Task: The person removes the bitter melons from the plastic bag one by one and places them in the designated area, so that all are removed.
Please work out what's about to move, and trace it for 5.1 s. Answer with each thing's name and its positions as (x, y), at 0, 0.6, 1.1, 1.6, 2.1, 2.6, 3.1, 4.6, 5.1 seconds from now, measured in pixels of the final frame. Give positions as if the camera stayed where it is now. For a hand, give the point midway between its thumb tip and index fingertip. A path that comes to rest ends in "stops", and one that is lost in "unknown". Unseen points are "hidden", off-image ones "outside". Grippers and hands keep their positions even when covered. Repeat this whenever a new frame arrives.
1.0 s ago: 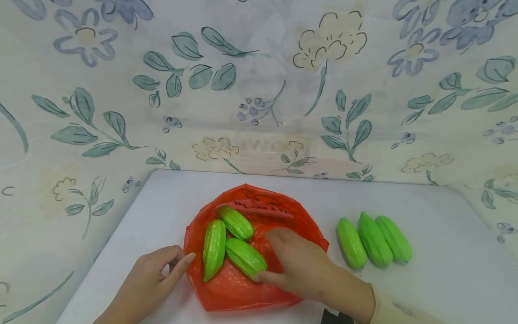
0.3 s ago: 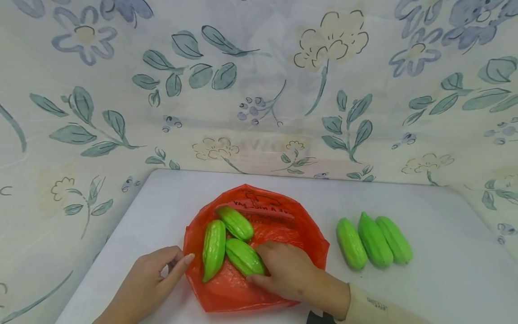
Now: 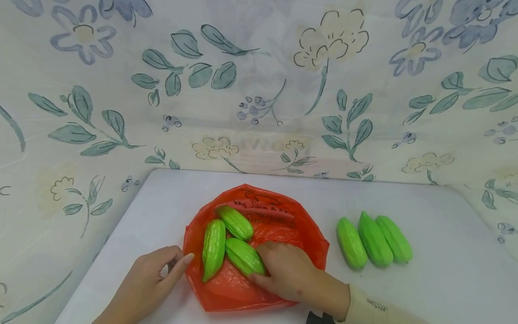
green bitter melon: (245, 258) (248, 260) (257, 249) (289, 230) (327, 224) (341, 231) (337, 237) (332, 240) (329, 228)
right hand: (241, 270) (243, 268) (253, 258) (287, 239) (317, 231) (329, 237) (327, 249) (321, 239) (260, 236)

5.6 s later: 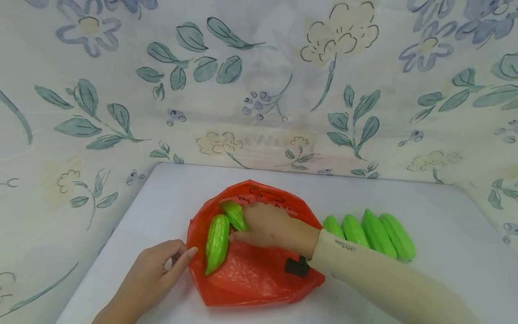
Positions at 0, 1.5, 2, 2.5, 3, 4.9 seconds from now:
green bitter melon: (236, 216) (242, 213) (260, 222) (293, 243) (336, 250) hidden
right hand: (224, 234) (241, 226) (257, 230) (284, 254) (327, 262) unknown

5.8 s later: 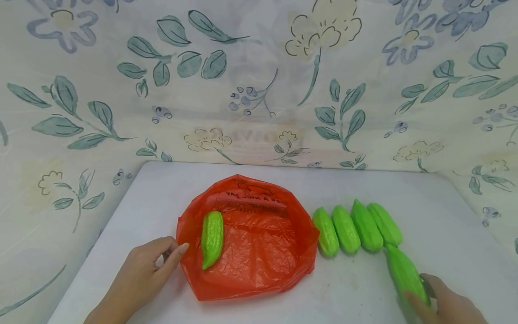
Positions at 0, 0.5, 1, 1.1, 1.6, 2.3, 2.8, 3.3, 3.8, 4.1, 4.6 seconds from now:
green bitter melon: (407, 280) (387, 252) stops
green bitter melon: (212, 239) (212, 239) (212, 239) (212, 239) (212, 239) (209, 245) (208, 243) (208, 246) (208, 250) (209, 252) (217, 257)
right hand: (397, 289) (394, 274) (334, 243) (318, 241) (248, 240) (196, 243) (194, 246) (197, 245) (200, 244) (202, 245) (214, 255)

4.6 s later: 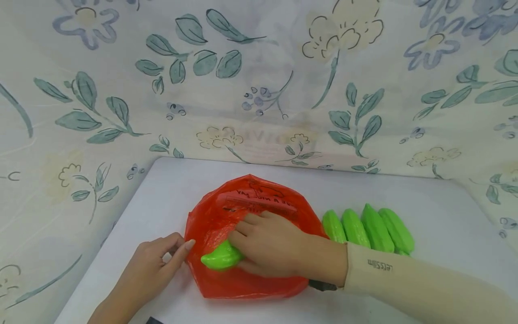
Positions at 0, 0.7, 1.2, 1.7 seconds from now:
green bitter melon: (227, 255) (292, 258) (340, 259) hidden
right hand: (224, 253) (280, 259) (322, 264) unknown

